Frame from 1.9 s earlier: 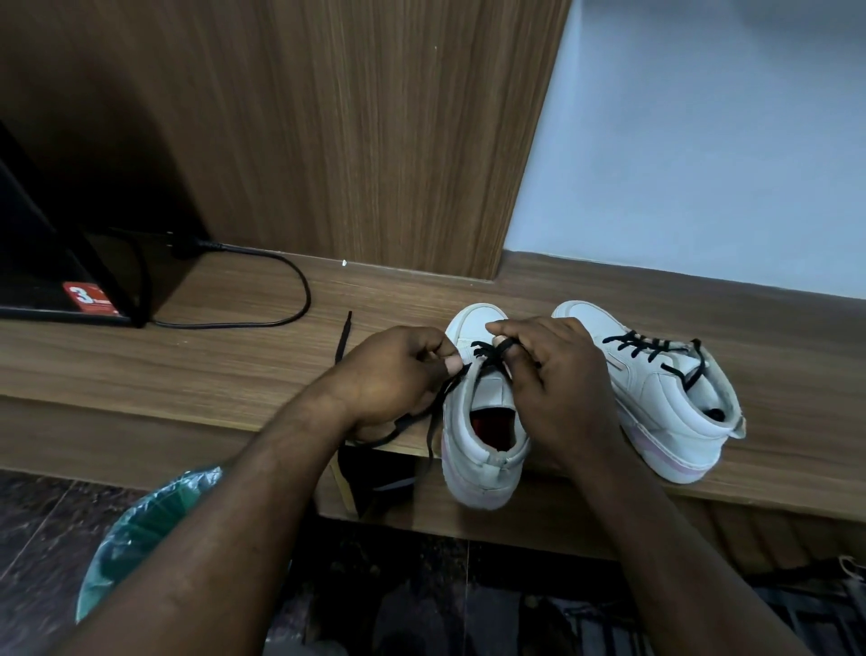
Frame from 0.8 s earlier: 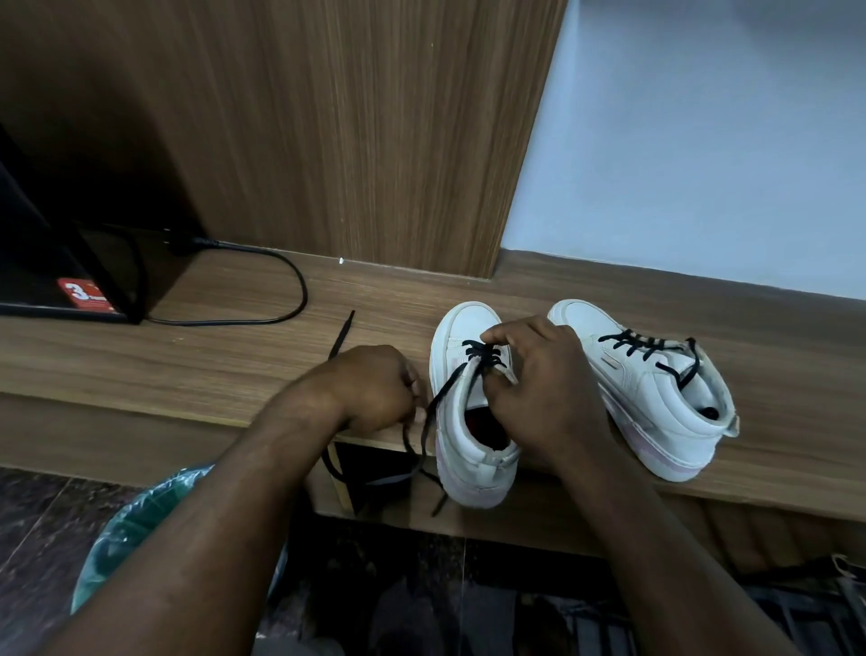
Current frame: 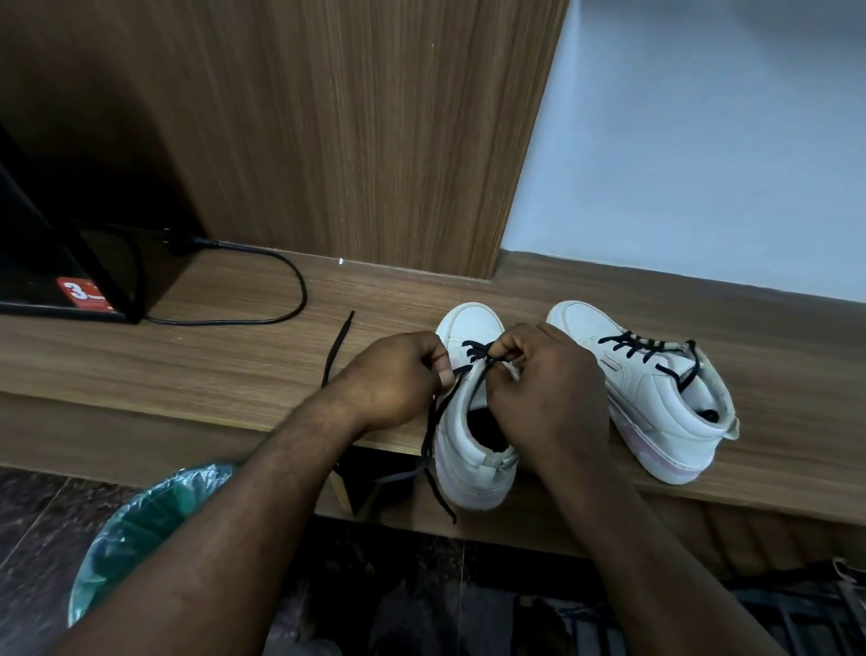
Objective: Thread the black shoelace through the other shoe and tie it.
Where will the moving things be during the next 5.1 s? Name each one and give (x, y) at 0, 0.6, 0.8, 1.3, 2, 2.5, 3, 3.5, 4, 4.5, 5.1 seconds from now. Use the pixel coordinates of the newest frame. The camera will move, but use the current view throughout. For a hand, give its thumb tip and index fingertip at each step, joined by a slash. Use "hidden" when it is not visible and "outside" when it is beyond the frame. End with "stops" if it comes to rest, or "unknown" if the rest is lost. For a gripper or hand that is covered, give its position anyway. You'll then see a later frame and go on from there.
black shoelace: (453, 379) (485, 333) (504, 335) (536, 299) (502, 340) (509, 314) (509, 324) (489, 336) (480, 343) (477, 356) (493, 357)
left hand: (449, 373)/(446, 378) (457, 313)/(467, 286) (453, 285)/(437, 289) (530, 314)/(531, 337) (445, 355)/(438, 366) (528, 325)/(528, 296) (495, 341)/(487, 345) (465, 316)/(463, 293) (442, 350)/(439, 358) (477, 330)/(498, 315) (489, 355)/(478, 375)
right hand: (500, 368)/(493, 353) (505, 309)/(506, 312) (545, 297)/(538, 310) (554, 295)/(542, 318) (594, 312)/(590, 311) (557, 300)/(542, 307) (556, 305)/(540, 317) (540, 311)/(520, 319) (520, 325)/(519, 333) (484, 338)/(501, 334) (489, 381)/(508, 381)

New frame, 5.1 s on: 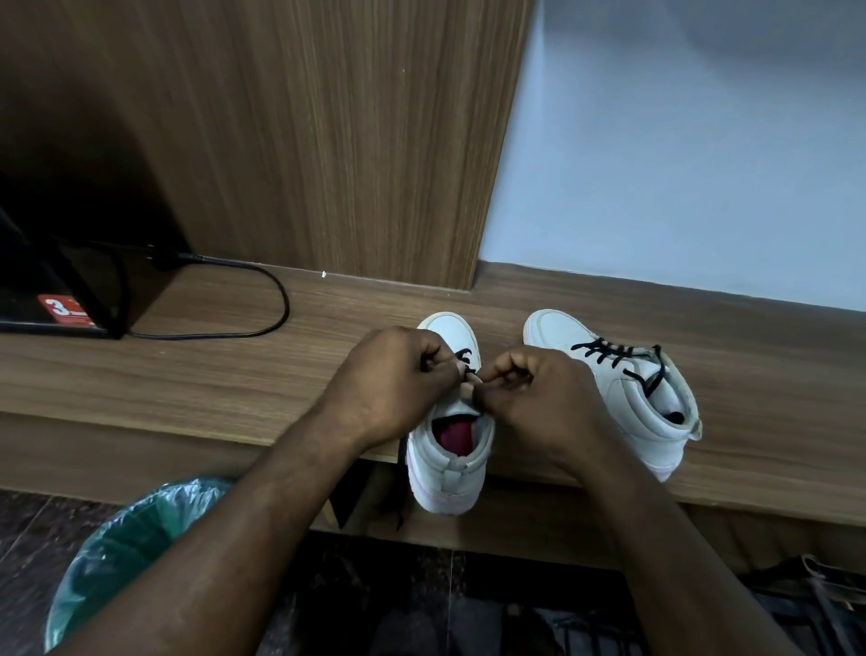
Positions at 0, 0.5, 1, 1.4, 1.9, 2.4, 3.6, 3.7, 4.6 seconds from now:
black shoelace: (464, 365) (474, 360) (476, 367) (481, 384) (484, 385) (475, 372) (460, 364) (461, 362) (454, 359)
left hand: (460, 364)/(450, 384) (485, 373)/(470, 385) (482, 364)/(465, 386) (479, 361)/(467, 375) (473, 365)/(455, 389) (467, 350)/(449, 380) (469, 324)/(446, 350) (463, 322)/(444, 346) (465, 313)/(451, 335)
right hand: (461, 389)/(480, 388) (488, 378)/(504, 386) (489, 380)/(498, 384) (499, 366)/(497, 380) (506, 397)/(497, 399) (494, 369)/(502, 407) (510, 389)/(509, 402) (527, 409)/(523, 425) (490, 385)/(483, 372)

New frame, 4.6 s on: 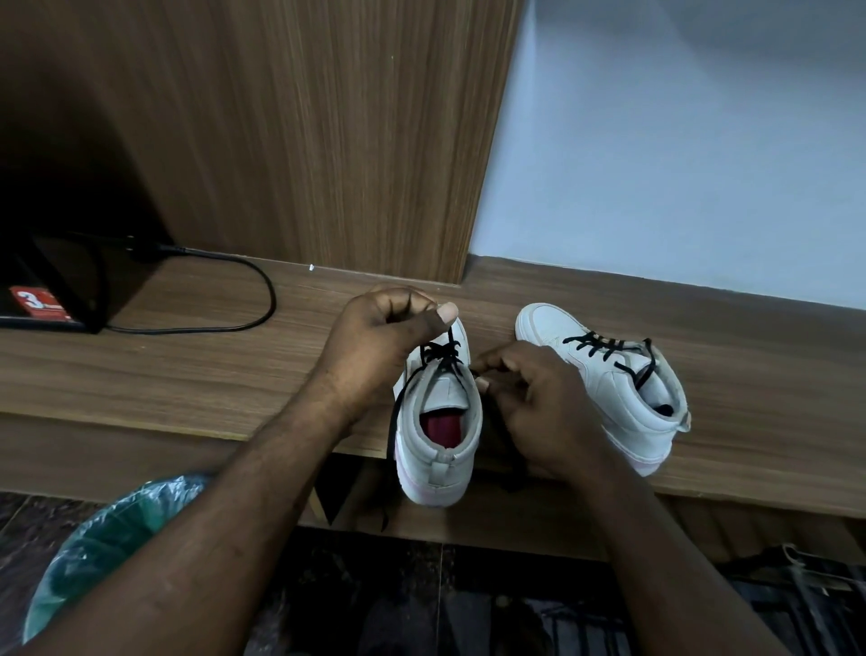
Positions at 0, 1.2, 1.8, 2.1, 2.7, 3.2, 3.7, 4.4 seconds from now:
left hand: (453, 307)/(438, 330) (453, 378)/(450, 359) (435, 376)/(418, 359) (424, 371)/(409, 363) (435, 380)/(421, 365) (427, 377)/(406, 373) (431, 377)/(420, 346) (429, 395)/(426, 345)
right hand: (478, 380)/(471, 367) (491, 386)/(480, 383) (460, 390)/(456, 343) (477, 388)/(463, 358) (468, 376)/(455, 337) (447, 395)/(453, 377) (432, 392)/(433, 379) (460, 349)/(461, 343)

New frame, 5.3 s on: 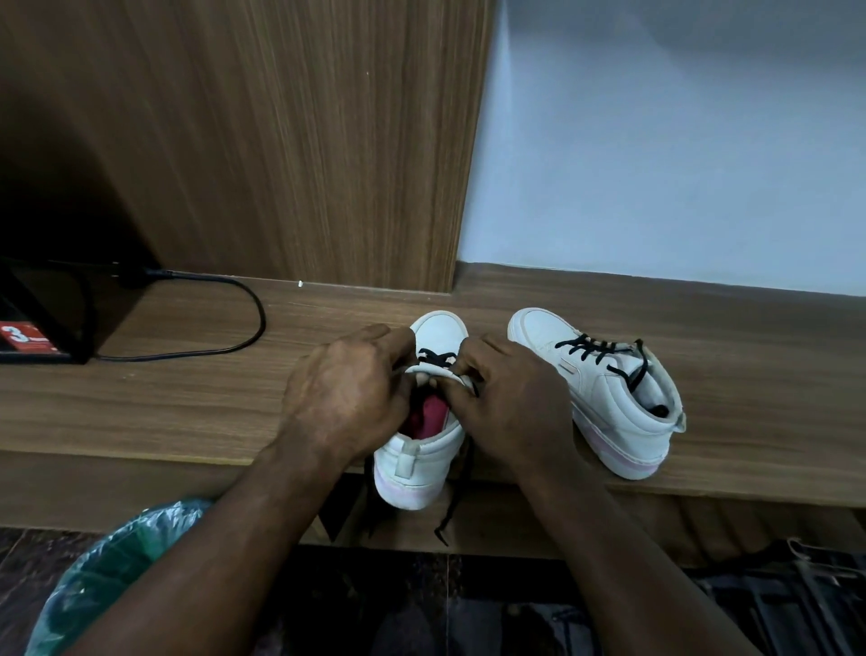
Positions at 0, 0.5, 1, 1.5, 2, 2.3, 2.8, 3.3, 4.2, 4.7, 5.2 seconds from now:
white sneaker with red insole: (424, 411) (421, 413) (432, 417) (437, 418) (428, 438) (435, 444) (449, 451) (438, 457) (439, 466) (451, 583) (451, 583)
black shoelace: (436, 358) (436, 358) (436, 358) (436, 358) (436, 358) (436, 358) (444, 370) (439, 377) (441, 374) (449, 392) (444, 386)
left hand: (421, 371)/(400, 363) (424, 364)/(399, 370) (431, 348)/(401, 371) (436, 354)/(409, 372) (405, 364)/(391, 398) (402, 373)/(395, 398) (414, 367)/(397, 385) (434, 393)/(438, 364) (414, 382)/(384, 404) (409, 379)/(420, 381) (401, 396)/(387, 413)
right hand: (438, 376)/(465, 381) (445, 370)/(453, 367) (444, 350)/(464, 375) (444, 360)/(455, 367) (470, 384)/(465, 391) (467, 393)/(468, 403) (478, 388)/(477, 390) (458, 391)/(446, 368) (463, 395)/(487, 419) (511, 371)/(501, 374) (529, 399)/(507, 385)

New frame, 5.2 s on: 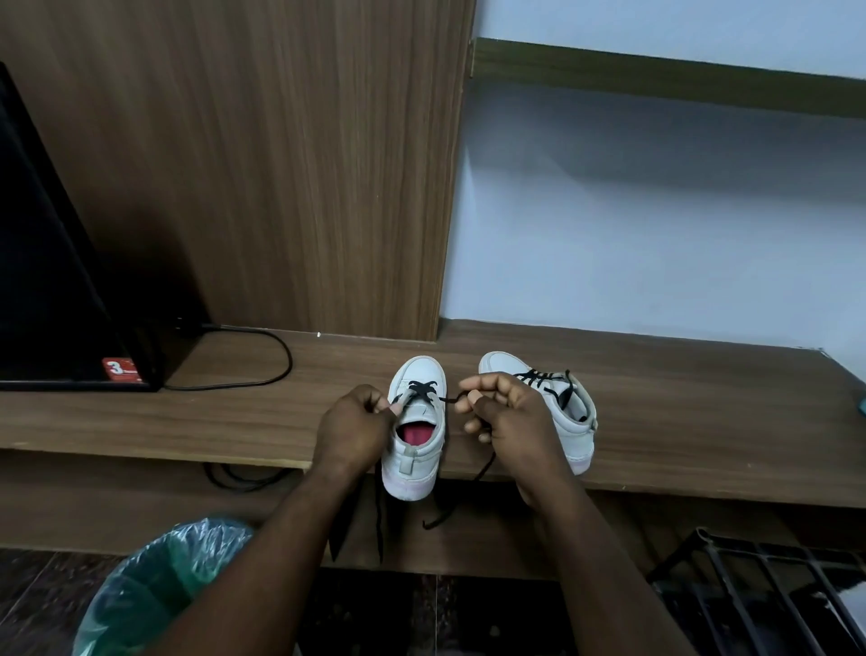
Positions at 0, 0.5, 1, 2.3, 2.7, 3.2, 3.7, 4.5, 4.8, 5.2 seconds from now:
black shoelace: (422, 392) (422, 394) (421, 388) (433, 202) (429, 188) (421, 192) (423, 171) (418, 250) (421, 295) (406, 328)
left hand: (394, 405)/(383, 416) (375, 403)/(380, 408) (399, 230)/(429, 232) outside outside outside outside (409, 220)/(405, 241) (423, 240)/(419, 256) (376, 314)/(391, 316)
right hand: (476, 398)/(462, 389) (473, 395)/(463, 386) (476, 263)/(460, 261) outside outside outside outside (458, 135)/(464, 118) (410, 323)/(424, 299) (428, 348)/(418, 351)

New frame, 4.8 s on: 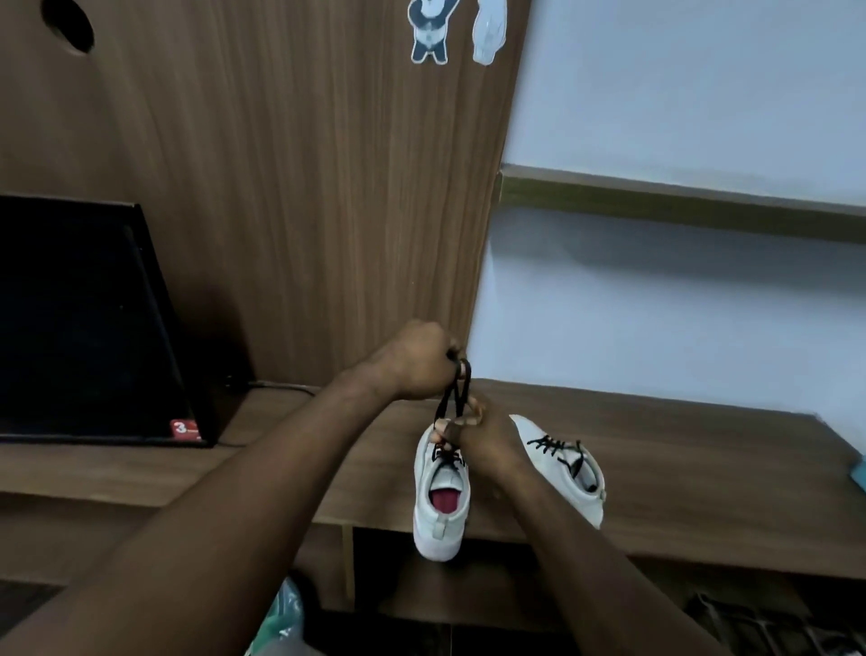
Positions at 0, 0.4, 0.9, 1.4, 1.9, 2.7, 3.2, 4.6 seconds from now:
black shoelace: (452, 404) (437, 427) (439, 474) (442, 474) (443, 480) (442, 477) (440, 476) (443, 470)
left hand: (455, 363)/(451, 377) (412, 414)/(425, 417) (420, 476)/(413, 449) (417, 478)/(428, 470) (424, 492)/(440, 489) (429, 490)/(430, 494) (423, 504)/(420, 489) (468, 510)/(465, 494)
right hand: (442, 427)/(452, 403) (454, 443)/(447, 446) (439, 506)/(440, 496) (461, 476)/(452, 455) (458, 501)/(456, 512) (456, 485)/(444, 474) (442, 522)/(434, 499) (554, 521)/(567, 491)

